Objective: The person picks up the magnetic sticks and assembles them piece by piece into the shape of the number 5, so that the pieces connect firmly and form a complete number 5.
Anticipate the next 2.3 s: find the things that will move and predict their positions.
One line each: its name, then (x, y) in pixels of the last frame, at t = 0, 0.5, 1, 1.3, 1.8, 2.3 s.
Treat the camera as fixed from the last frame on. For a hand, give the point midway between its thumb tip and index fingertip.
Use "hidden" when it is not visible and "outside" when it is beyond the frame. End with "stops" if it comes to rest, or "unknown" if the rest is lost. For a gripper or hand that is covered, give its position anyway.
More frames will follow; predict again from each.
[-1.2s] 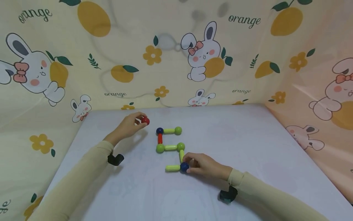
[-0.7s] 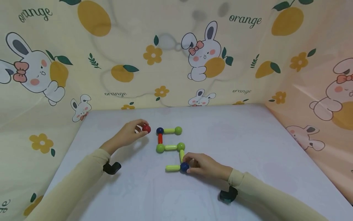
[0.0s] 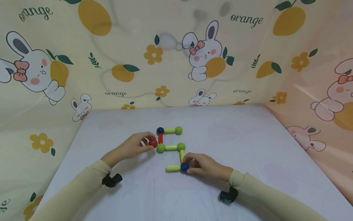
red magnetic ball: (153, 144) (155, 152) (158, 161) (160, 164) (161, 166) (162, 168)
left hand: (158, 144) (160, 153) (164, 162) (166, 165) stops

